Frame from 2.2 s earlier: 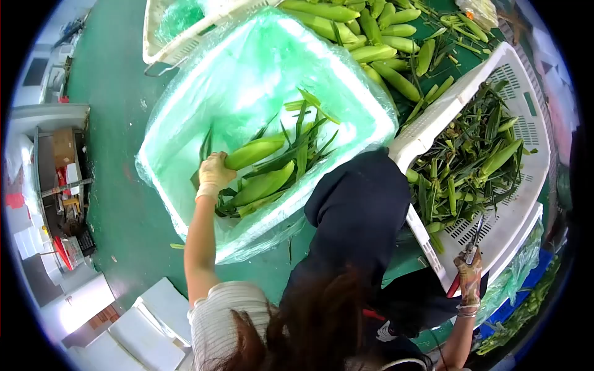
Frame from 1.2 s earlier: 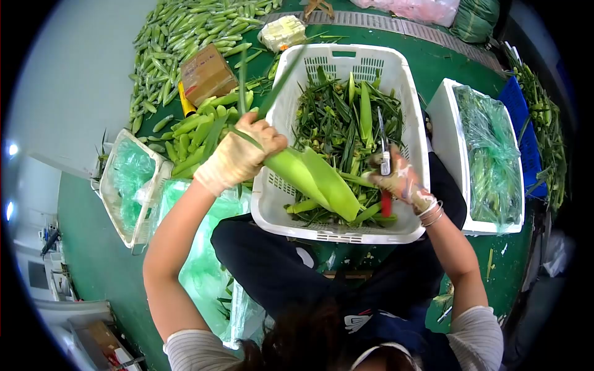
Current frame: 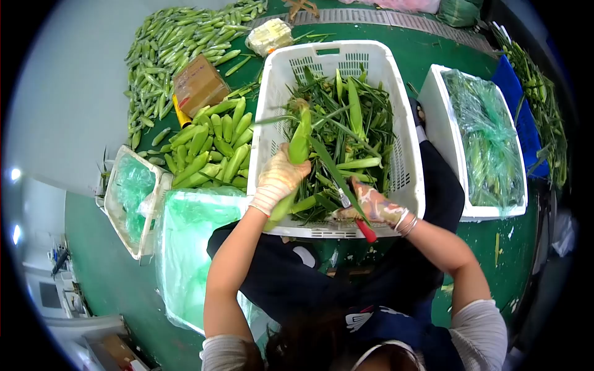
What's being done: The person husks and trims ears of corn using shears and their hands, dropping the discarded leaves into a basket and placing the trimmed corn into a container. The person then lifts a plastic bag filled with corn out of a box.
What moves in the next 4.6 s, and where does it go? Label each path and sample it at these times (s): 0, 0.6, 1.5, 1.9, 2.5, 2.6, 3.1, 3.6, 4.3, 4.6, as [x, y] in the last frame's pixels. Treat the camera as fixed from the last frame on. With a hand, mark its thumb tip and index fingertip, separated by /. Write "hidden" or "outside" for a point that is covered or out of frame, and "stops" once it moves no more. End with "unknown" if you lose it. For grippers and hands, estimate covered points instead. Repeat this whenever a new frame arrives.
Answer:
red-handled pruning shears: [353, 206] [362, 173] [368, 180] [369, 184] [370, 189] [370, 193] [285, 201] [378, 193] [364, 182] [368, 172]
ear of corn in green husk: [295, 162] [282, 167] [195, 148] hidden hidden hidden hidden hidden hidden hidden
ear of corn in green husk: hidden hidden hidden hidden [243, 282] [235, 285] [198, 183] [275, 153] [315, 171] [285, 143]
left hand: [302, 165]/[297, 148] [300, 168]/[294, 148] [174, 138]/[171, 131] unknown
right hand: [336, 217]/[343, 188] [352, 193]/[357, 192] [366, 184]/[362, 191] unknown

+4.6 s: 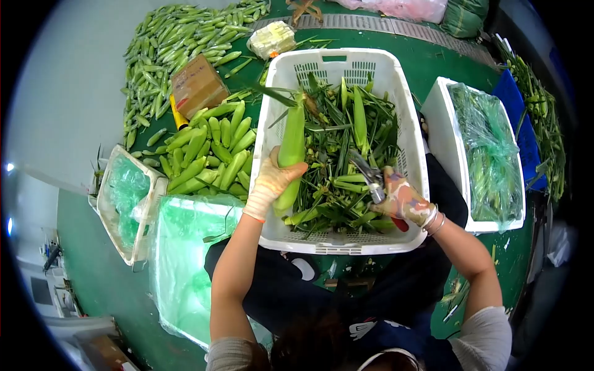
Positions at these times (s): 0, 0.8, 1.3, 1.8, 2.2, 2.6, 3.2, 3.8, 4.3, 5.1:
red-handled pruning shears: [376, 188] [350, 195] [372, 207] [380, 206] [361, 201] [340, 195] [378, 176] [345, 203] [352, 189] [340, 190]
ear of corn in green husk: [291, 156] [306, 182] [206, 151] hidden hidden hidden hidden hidden hidden hidden
ear of corn in green husk: hidden hidden hidden [226, 291] [225, 284] [110, 253] [340, 118] [259, 138] [267, 160] [281, 175]
left hand: [305, 166]/[291, 150] [308, 184]/[319, 167] [181, 153]/[188, 149] [201, 270]/[203, 271] [235, 295]/[228, 292] [140, 259]/[125, 238] [297, 201]/[292, 196] [210, 135]/[227, 131] [229, 137]/[242, 136] [253, 128]/[266, 136]
right hand: [372, 205]/[383, 179] [337, 214]/[342, 201] [369, 203]/[362, 211] [377, 204]/[379, 213] [361, 217]/[370, 219] [329, 211]/[325, 191] [371, 162]/[372, 155] [330, 216]/[353, 185] [333, 199]/[342, 194] [323, 205]/[334, 184]

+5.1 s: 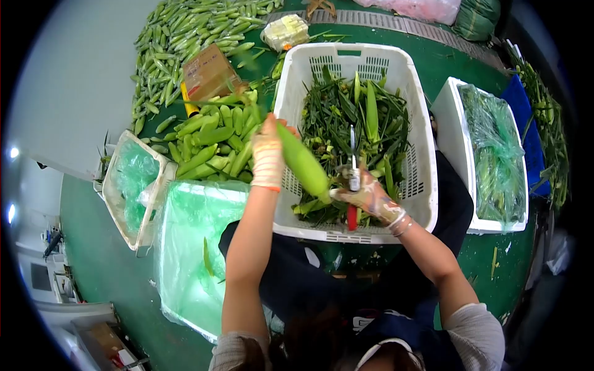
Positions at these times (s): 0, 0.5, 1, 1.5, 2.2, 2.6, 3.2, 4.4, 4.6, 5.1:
red-handled pruning shears: [354, 179] [353, 186] [382, 185] [385, 191] [385, 201] [352, 216] [325, 185] [383, 173] [378, 179] [363, 193]
ear of corn in green husk: [299, 160] [305, 154] [293, 179] [199, 143] hidden hidden hidden hidden hidden hidden
ear of corn in green husk: hidden hidden hidden hidden [231, 283] [110, 213] [244, 144] [336, 125] [332, 138] [304, 162]
left hand: [273, 113]/[284, 122] [317, 158]/[306, 139] [308, 180]/[304, 156] [180, 149]/[186, 141] [240, 284]/[233, 279] [116, 210]/[117, 190] [224, 149]/[238, 123] [293, 151]/[295, 173] [295, 143]/[302, 153] [294, 141]/[293, 139]
right hand: [337, 192]/[348, 172] [341, 206]/[349, 176] [372, 196]/[371, 196] [384, 201]/[383, 206] [379, 212]/[382, 201] [347, 234]/[345, 203] [317, 176]/[313, 184] [375, 167]/[362, 166] [367, 173]/[359, 172] [348, 184]/[349, 173]

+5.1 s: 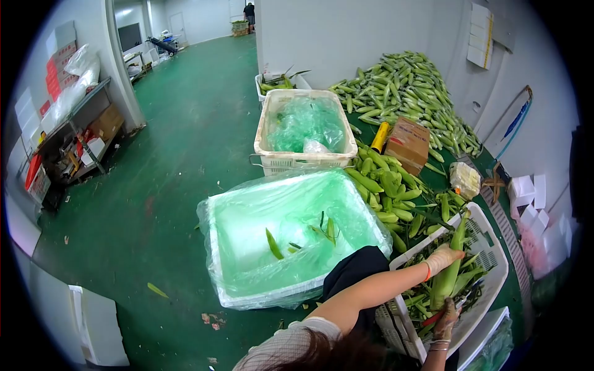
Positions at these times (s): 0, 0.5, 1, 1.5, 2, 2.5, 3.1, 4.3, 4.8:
red-handled pruning shears: [447, 311] [456, 306] [454, 307] [450, 310] [468, 298] [460, 292] [462, 314] [459, 317] [441, 297]
ear of corn in green husk: [449, 267] [452, 262] [452, 263] [449, 269] [436, 251] [448, 259] [464, 272] [455, 257] [444, 241]
left hand: [465, 254]/[455, 252] [466, 246]/[455, 241] [466, 248]/[456, 240] [463, 248]/[457, 247] [447, 239]/[446, 236] [452, 264]/[454, 256] [472, 273]/[465, 274] [459, 223]/[459, 237] [433, 208]/[439, 218]
right hand: [450, 299]/[451, 295] [460, 296]/[453, 298] [457, 300]/[448, 302] [456, 301]/[447, 305] [465, 296]/[471, 296] [452, 294]/[460, 287] [449, 319]/[451, 317] [448, 321]/[449, 321] [430, 298]/[450, 295]

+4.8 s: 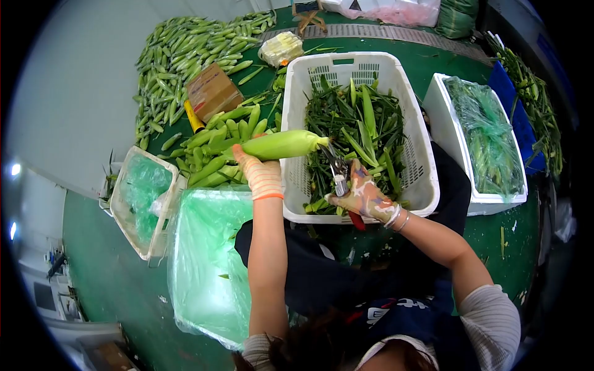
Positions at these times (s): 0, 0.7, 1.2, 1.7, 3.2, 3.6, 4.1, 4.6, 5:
red-handled pruning shears: [341, 184] [390, 181] [386, 188] [380, 188] [283, 217] [267, 237] [241, 268] [287, 214] hidden
ear of corn in green husk: [278, 146] [212, 147] [176, 150] hidden hidden hidden hidden hidden hidden
translucent green plastic bag: [215, 262] [215, 262] [215, 262] [228, 271] [191, 296] [204, 265] [241, 274] [217, 313] [244, 268]
left hand: [232, 144]/[253, 137] [199, 156]/[205, 154] [179, 219]/[184, 219] [249, 300]/[244, 297] [198, 267]/[188, 252] [252, 315]/[226, 294] [264, 290]/[255, 265] [246, 339]/[242, 328] [249, 292]/[246, 283]
right hand: [330, 199]/[348, 169] [380, 189]/[384, 188] [379, 199]/[380, 192] [369, 186]/[371, 183] [273, 213]/[269, 211] [232, 260]/[223, 246] [269, 302]/[237, 271] [286, 240]/[274, 223] [237, 255]/[227, 248]

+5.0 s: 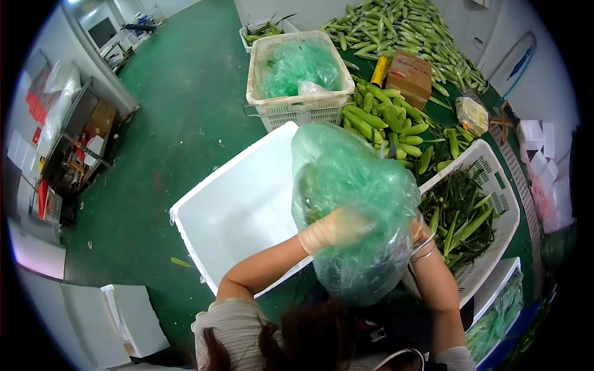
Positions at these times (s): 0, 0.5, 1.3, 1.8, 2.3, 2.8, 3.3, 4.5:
red-handled pruning shears: hidden hidden [495, 225] [510, 146] [501, 231] hidden hidden [469, 320]
translucent green plastic bag: [355, 211] [387, 215] [484, 256] [360, 57] [295, 54] stops
white foam box: [255, 209] [267, 212] [274, 202] [274, 202] [274, 202] [254, 227] [206, 256] hidden
left hand: [361, 234]/[369, 227] [257, 154]/[255, 149] [433, 215]/[449, 174] [313, 34]/[304, 24] [255, 163]/[244, 154] [213, 288]/[206, 298] [196, 326]/[194, 329] [316, 190]/[305, 169]
right hand: [388, 205]/[377, 190] [445, 208]/[446, 195] [481, 238]/[492, 218] [515, 141]/[508, 131] [498, 221]/[493, 219] [467, 231]/[465, 226] [477, 241]/[471, 239] [457, 335]/[466, 332]

